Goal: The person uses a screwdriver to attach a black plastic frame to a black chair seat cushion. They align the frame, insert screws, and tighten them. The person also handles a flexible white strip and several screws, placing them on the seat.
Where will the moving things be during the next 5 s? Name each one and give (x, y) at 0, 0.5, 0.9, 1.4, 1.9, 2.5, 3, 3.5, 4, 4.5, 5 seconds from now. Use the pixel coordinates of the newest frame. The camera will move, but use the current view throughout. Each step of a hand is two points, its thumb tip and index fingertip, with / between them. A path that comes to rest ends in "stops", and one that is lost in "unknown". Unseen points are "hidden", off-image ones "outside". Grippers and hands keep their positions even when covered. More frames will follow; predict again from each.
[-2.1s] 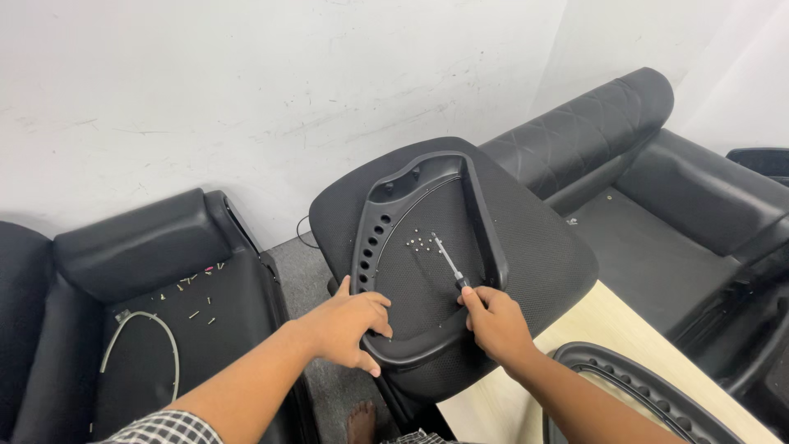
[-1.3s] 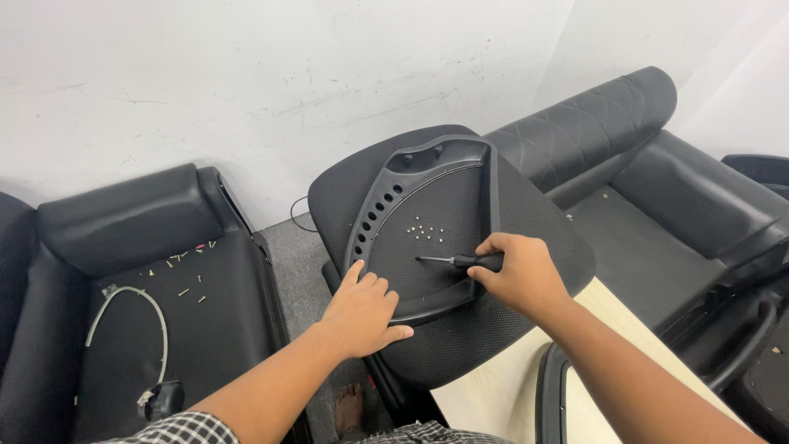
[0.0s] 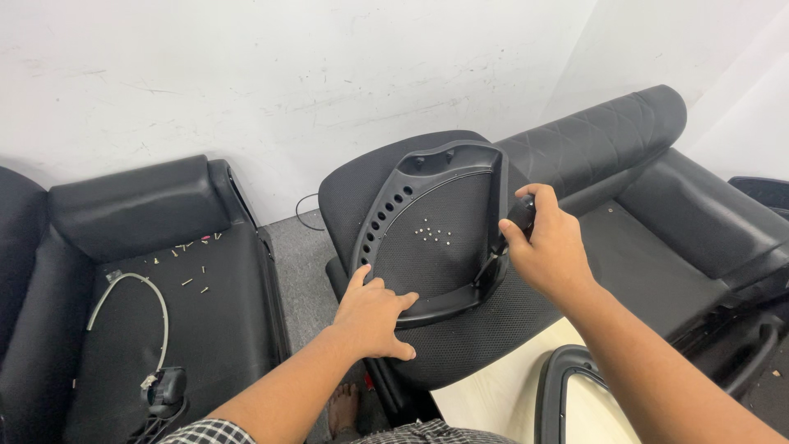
black-handled screwdriver: (507, 237) (504, 235) (509, 238) (511, 241) (509, 239) (505, 243) (500, 246) (493, 246) (492, 240) (487, 250) (499, 249)
right hand: (506, 224)/(524, 195) (498, 235)/(500, 203) (507, 236)/(511, 201) (515, 232)/(525, 198) (514, 219)/(522, 205) (502, 217)/(523, 220) (491, 213)/(520, 227) (490, 217)/(508, 216) (517, 232)/(493, 233) (485, 213)/(494, 214) (487, 206)/(518, 225)

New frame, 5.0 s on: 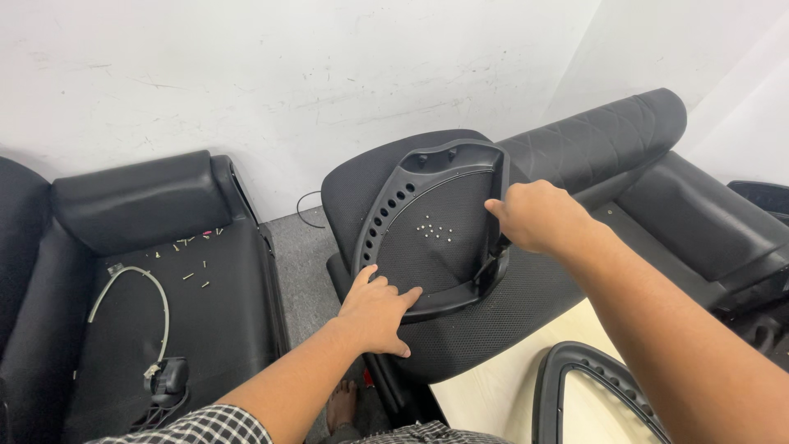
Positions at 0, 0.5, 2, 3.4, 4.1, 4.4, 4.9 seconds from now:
black-handled screwdriver: (502, 245) (492, 247) (484, 262) (495, 269) (499, 269) (501, 274) (494, 265)
left hand: (408, 358)/(417, 289) (406, 359)/(419, 290) (410, 357)/(420, 290) (421, 352)/(403, 303) (424, 342)/(393, 313) (416, 349)/(390, 322) (429, 340)/(402, 319)
right hand: (489, 202)/(521, 222) (509, 233)/(497, 209) (491, 231)/(485, 225) (495, 215)/(503, 211) (503, 221)/(517, 211) (507, 232)/(532, 256) (521, 258)/(504, 253)

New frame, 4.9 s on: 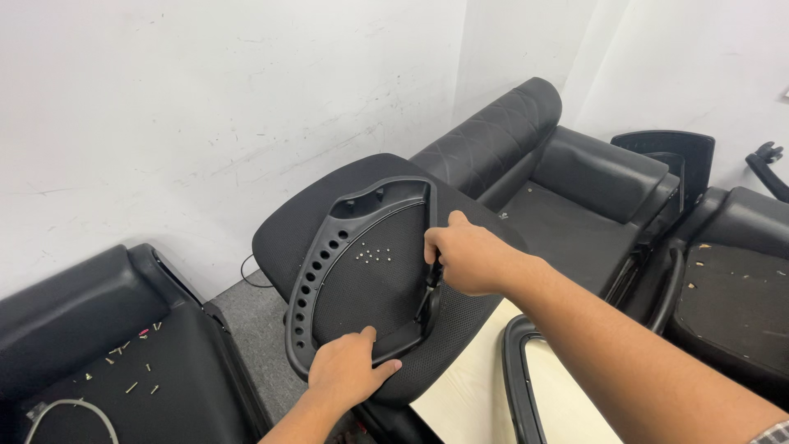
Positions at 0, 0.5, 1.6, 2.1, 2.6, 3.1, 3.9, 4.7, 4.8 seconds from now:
black-handled screwdriver: (433, 279) (427, 300) (426, 293) (423, 293) (419, 308) (419, 309) (418, 283) (421, 289) (426, 283)
left hand: (397, 368)/(366, 356) (407, 365)/(369, 347) (415, 366)/(396, 329) (409, 369)/(394, 332) (427, 363)/(397, 332) (422, 359)/(397, 332) stops
right hand: (453, 266)/(439, 265) (425, 276)/(435, 268) (436, 278)/(431, 271) (416, 270)/(430, 270) (404, 280)/(432, 275) (403, 284)/(421, 279) (414, 275)/(410, 238) (414, 279)/(417, 253) (413, 281)/(418, 250)

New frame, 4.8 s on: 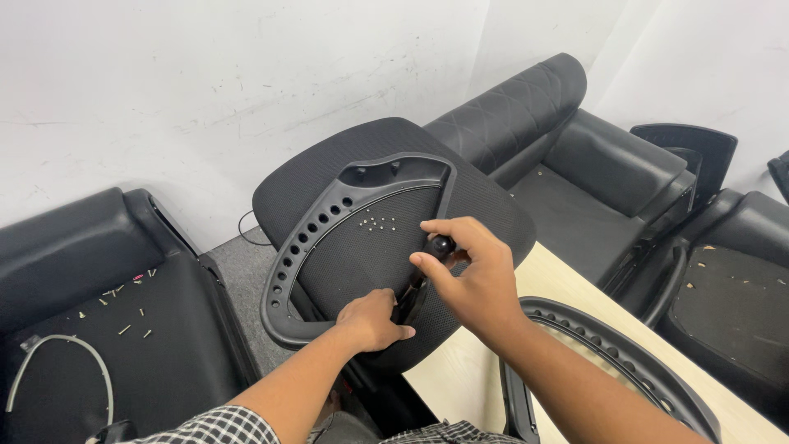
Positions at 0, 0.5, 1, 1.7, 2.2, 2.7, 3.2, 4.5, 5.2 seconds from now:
black-handled screwdriver: (428, 261) (421, 268) (412, 277) (421, 259) (425, 236) (389, 231) (396, 245) (327, 199) (333, 208)
left hand: (411, 334)/(388, 302) (410, 333)/(389, 300) (411, 335)/(390, 300) (410, 330)/(392, 303) (399, 311)/(399, 306) (391, 310)/(387, 315) (389, 292)/(382, 294) (351, 229)/(347, 247) (355, 243)/(352, 250)
right hand: (415, 257)/(424, 226) (420, 258)/(419, 246) (439, 265)/(424, 270) (443, 253)/(423, 249) (449, 236)/(438, 222) (414, 225)/(410, 207) (399, 239)/(410, 225) (352, 235)/(344, 237) (359, 242)/(352, 240)

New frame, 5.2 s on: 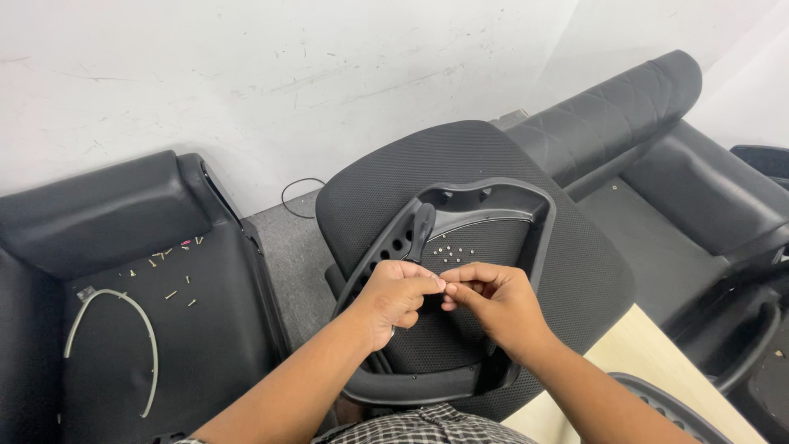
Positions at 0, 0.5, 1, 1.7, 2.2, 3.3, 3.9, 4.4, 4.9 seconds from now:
black-handled screwdriver: (419, 237) (408, 224) (381, 211) (375, 221) (377, 220) stops
left hand: (441, 283)/(436, 289) (431, 274)/(426, 282) (393, 268)/(384, 243) (377, 275)/(377, 244) (374, 276)/(377, 246) stops
right hand: (449, 286)/(439, 279) (461, 273)/(462, 273) (456, 272)/(459, 269) (452, 275)/(459, 272) (453, 276)/(450, 266) (448, 275)/(455, 264) (449, 275)/(453, 269) (450, 279)/(449, 269) (443, 273)/(454, 272)

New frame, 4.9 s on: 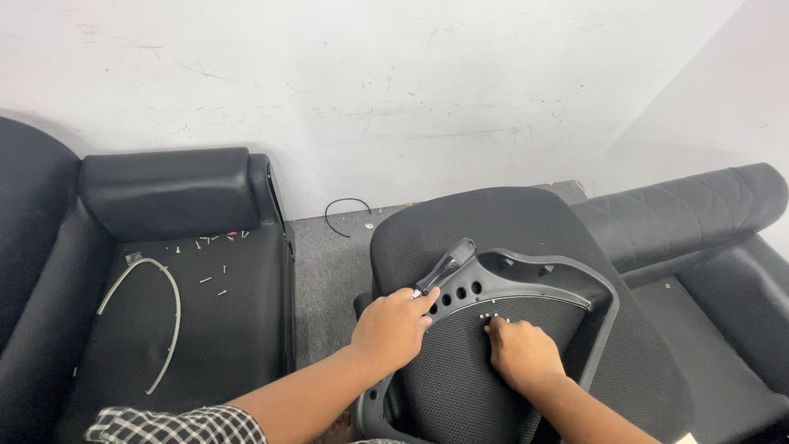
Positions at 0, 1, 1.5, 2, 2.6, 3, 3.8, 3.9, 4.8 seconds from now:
left hand: (428, 320)/(434, 293) (443, 345)/(433, 291) (444, 342)/(434, 291) (441, 346)/(431, 292) (428, 335)/(434, 289) stops

